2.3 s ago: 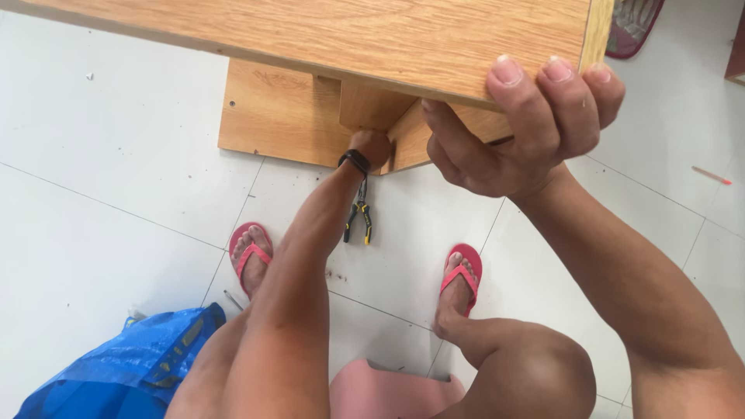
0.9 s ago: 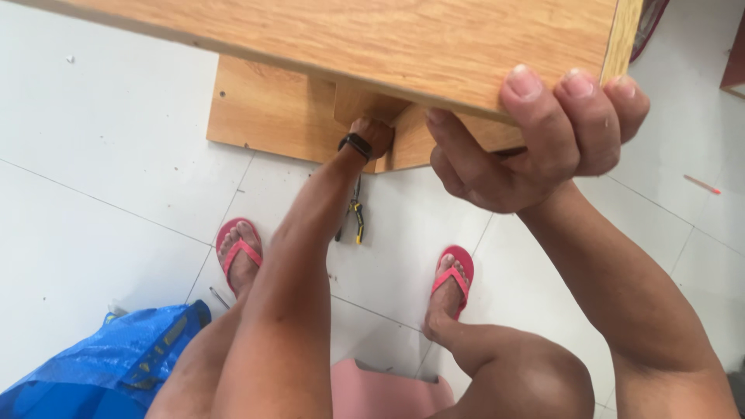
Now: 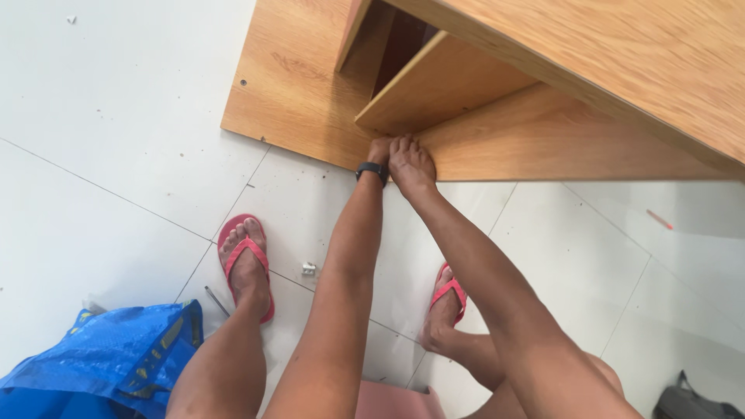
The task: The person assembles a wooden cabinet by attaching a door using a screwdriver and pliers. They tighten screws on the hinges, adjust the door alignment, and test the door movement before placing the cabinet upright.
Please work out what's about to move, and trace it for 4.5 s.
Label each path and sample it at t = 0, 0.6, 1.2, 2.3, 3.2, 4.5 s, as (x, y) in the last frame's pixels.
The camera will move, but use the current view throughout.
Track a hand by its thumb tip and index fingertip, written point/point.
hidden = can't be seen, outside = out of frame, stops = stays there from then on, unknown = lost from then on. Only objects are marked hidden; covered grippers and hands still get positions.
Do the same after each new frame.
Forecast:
left hand: (410, 141)/(409, 139) (343, 159)/(339, 143) (353, 161)/(349, 145) stops
right hand: (400, 157)/(403, 137) (415, 144)/(414, 134) (422, 141)/(420, 126) (429, 136)/(428, 127) (423, 140)/(431, 126) (409, 141)/(421, 135)

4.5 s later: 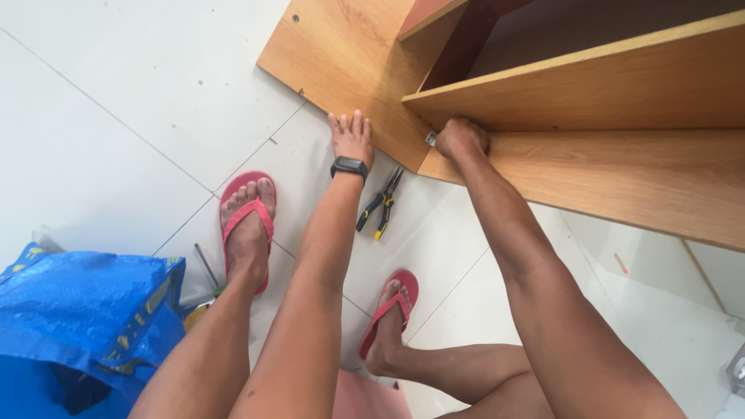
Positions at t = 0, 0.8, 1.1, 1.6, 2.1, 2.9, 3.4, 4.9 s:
green and black screwdriver: hidden (430, 145) (394, 223) (417, 236) (433, 245) (493, 246) (490, 244) (482, 243)
small metal screw: hidden hidden hidden hidden hidden (439, 190) (451, 201) hidden
left hand: (366, 140)/(366, 115) (311, 262)/(307, 263) (307, 239)/(309, 234) (309, 228)/(309, 230) (403, 165)/(403, 164) (428, 192)/(432, 185) (438, 198)/(441, 189) (449, 209)/(456, 202)
right hand: (441, 140)/(452, 136) (434, 157)/(449, 144) (403, 231)/(405, 237) (422, 243)/(428, 243) (437, 254)/(443, 247) (493, 259)/(505, 252) (491, 257)/(504, 248) (481, 257)/(493, 248)

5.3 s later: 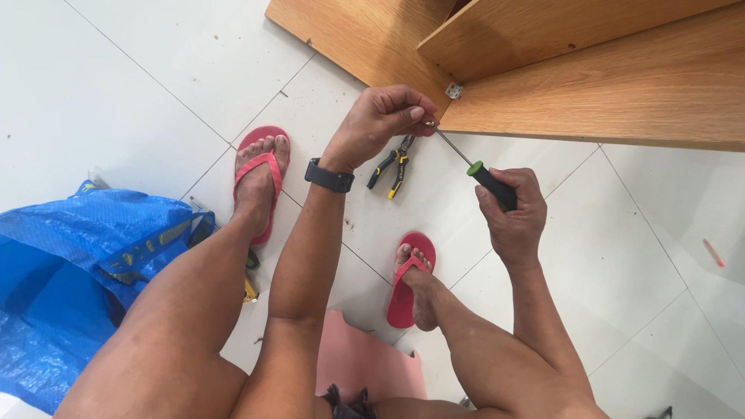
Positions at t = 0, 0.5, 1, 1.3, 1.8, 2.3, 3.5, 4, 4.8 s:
green and black screwdriver: (477, 171) (479, 172) (478, 172) (479, 172) (482, 170) (482, 172) (501, 160) stops
yellow and black needle-nose pliers: (398, 157) (398, 157) (398, 157) (398, 157) (398, 157) (398, 157) (403, 156) (395, 153) (408, 140)
small metal screw: (431, 123) (436, 125) (433, 123) (434, 124) (436, 120) (443, 127) (472, 107) stops
left hand: (421, 110)/(432, 110) (425, 109)/(436, 112) (425, 109)/(433, 111) (424, 108)/(432, 114) (424, 106)/(436, 114) (431, 114)/(439, 112) (408, 190)/(389, 164) (398, 174)/(390, 169) (408, 155)/(396, 160)
right hand: (479, 188)/(491, 175) (479, 189)/(492, 177) (479, 188)/(492, 176) (479, 188)/(494, 176) (482, 185)/(496, 174) (483, 187)/(496, 176) (498, 176)/(512, 169) (500, 173)/(513, 167) (495, 171)/(508, 166)

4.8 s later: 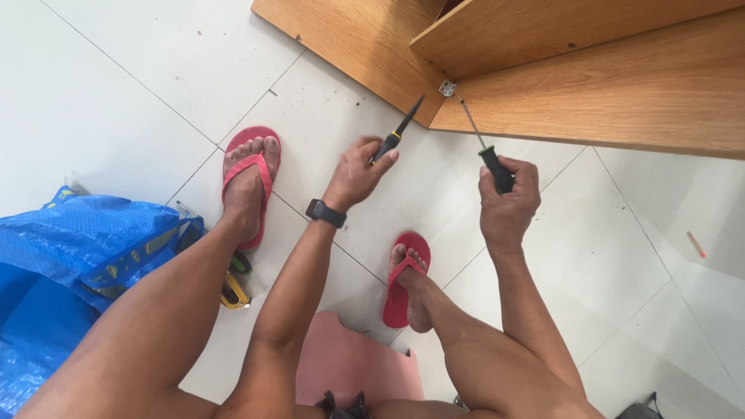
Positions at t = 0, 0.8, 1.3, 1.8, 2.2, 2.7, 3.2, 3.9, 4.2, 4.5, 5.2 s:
green and black screwdriver: (488, 154) (474, 156) (472, 156) (473, 156) (474, 157) (479, 155) (412, 206) (434, 154) (482, 133) (478, 116) (470, 86)
yellow and black needle-nose pliers: (396, 136) (397, 138) (404, 143) (403, 143) (404, 142) (396, 137) (431, 182) (441, 167) (408, 107) (414, 107) (417, 98)
small metal screw: (462, 101) (444, 101) (442, 104) (443, 103) (444, 104) (422, 90) (469, 156) (488, 140) hidden hidden hidden
left hand: (395, 153)/(383, 157) (387, 158)/(399, 155) (392, 161)/(404, 161) (392, 160)/(401, 159) (397, 160)/(396, 166) (380, 141)/(402, 152) (403, 188)/(419, 199) (415, 206)/(409, 167) (386, 142)/(383, 103) (394, 133)/(399, 95) (401, 131)/(406, 90)
right hand: (484, 168)/(497, 162) (471, 170)/(483, 163) (469, 170)/(482, 165) (470, 170)/(483, 165) (471, 171)/(483, 165) (471, 170)/(477, 160) (423, 222)/(415, 202) (442, 172)/(436, 155) (490, 153)/(497, 139) (496, 101)/(496, 85) (479, 80)/(481, 77)

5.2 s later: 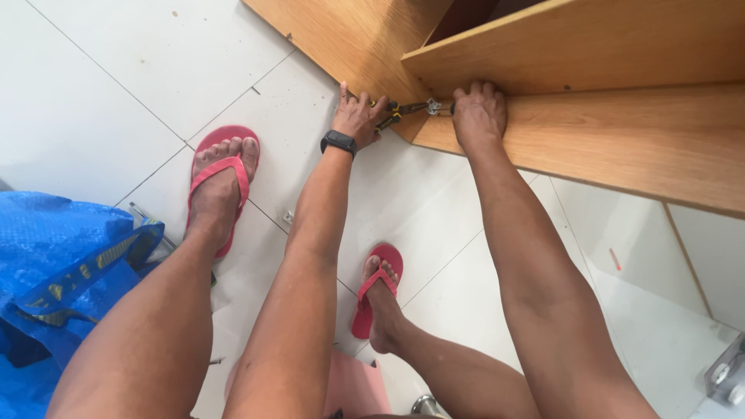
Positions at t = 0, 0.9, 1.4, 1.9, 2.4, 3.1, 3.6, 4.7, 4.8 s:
left hand: (377, 140)/(387, 101) (379, 138)/(389, 97) (379, 138)/(389, 98) (381, 141)/(391, 101) (378, 139)/(388, 102) (377, 129)/(388, 102) (376, 127)/(389, 103) (381, 119)/(388, 104) (377, 121)/(387, 104)

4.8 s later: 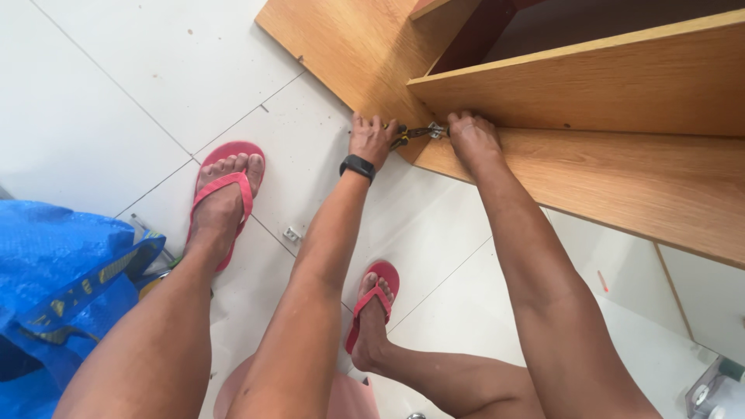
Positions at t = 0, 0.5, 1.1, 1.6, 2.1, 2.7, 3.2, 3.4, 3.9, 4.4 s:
yellow and black needle-nose pliers: (403, 134) (402, 137) (403, 137) (407, 146) (405, 145) (405, 149) (405, 148) (405, 152) (404, 146) (393, 142)
left hand: (383, 135)/(394, 119) (376, 143)/(391, 124) (380, 143)/(391, 125) (385, 148)/(392, 134) (384, 162)/(391, 139) (383, 163)/(390, 141) (383, 162)/(390, 142) (383, 162)/(389, 142) (383, 155)/(389, 138) (374, 154)/(380, 133)
right hand: (462, 129)/(457, 124) (462, 132)/(454, 124) (460, 130)/(457, 134) (445, 135)/(459, 131) (462, 127)/(450, 120) (462, 132)/(444, 123) (455, 136)/(451, 126) (450, 135)/(455, 122) (463, 133)/(460, 127) (452, 125)/(461, 135)

